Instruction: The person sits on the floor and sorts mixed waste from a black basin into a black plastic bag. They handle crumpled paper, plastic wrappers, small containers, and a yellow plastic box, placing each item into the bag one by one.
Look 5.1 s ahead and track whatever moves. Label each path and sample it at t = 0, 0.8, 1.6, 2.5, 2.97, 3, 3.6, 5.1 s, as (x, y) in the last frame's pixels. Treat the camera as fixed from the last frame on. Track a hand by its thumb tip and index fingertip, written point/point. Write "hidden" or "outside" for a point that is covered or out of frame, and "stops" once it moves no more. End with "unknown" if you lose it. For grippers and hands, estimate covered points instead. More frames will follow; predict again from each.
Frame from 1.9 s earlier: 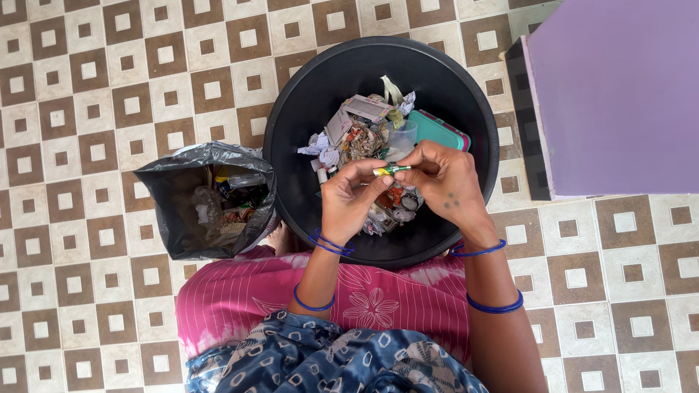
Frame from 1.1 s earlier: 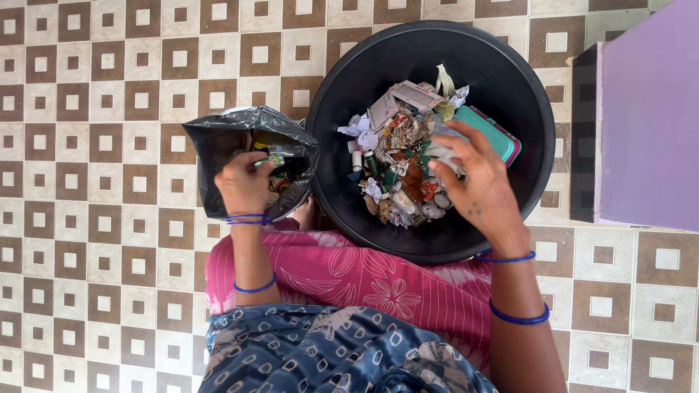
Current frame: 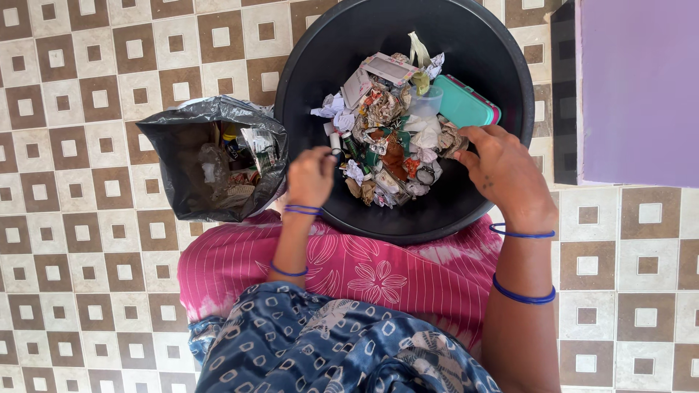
crumpled brown paper: (363, 191) (363, 191) (370, 189) (422, 161) (405, 142) (403, 142) (409, 159) (418, 187)
left hand: (332, 156)/(329, 148) (378, 164)/(370, 165) (382, 176)/(375, 173) (408, 175)/(406, 156) (402, 169)/(412, 154) (404, 167)/(410, 151) (409, 159)/(406, 140) (422, 182)/(424, 171)
right hand: (457, 153)/(461, 134) (447, 157)/(452, 132) (445, 157)/(449, 133) (428, 191)/(424, 151) (426, 193)/(441, 128) (425, 193)/(442, 126) (438, 173)/(454, 156) (466, 175)/(454, 165)

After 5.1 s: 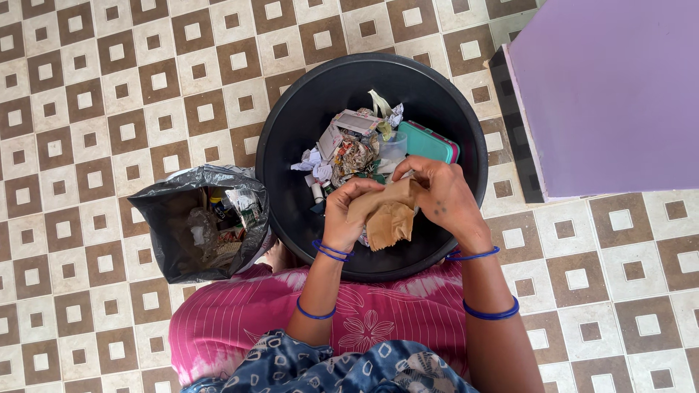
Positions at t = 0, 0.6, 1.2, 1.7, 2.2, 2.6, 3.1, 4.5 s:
crumpled brown paper: (388, 212) (390, 192) (386, 190) (385, 181) (383, 174) (383, 177) (371, 160) (382, 181)
left hand: (382, 198)/(382, 189) (358, 209)/(384, 186) (364, 187)/(366, 168) (351, 194)/(357, 159) (374, 189)/(364, 161) (354, 178)/(336, 163) (379, 182)/(374, 164) (367, 184)/(360, 173)
right hand: (411, 183)/(399, 177) (405, 166)/(408, 152) (395, 167)/(414, 167) (397, 175)/(408, 164) (388, 194)/(393, 152) (402, 174)/(413, 165) (384, 199)/(391, 167) (408, 164)/(420, 130)

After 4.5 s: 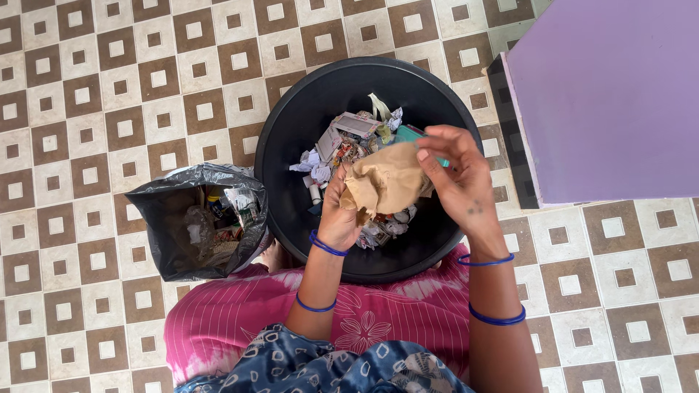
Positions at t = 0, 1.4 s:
left hand: (369, 184)/(362, 173) (380, 208)/(383, 181)
right hand: (411, 164)/(423, 132) (402, 181)/(407, 169)

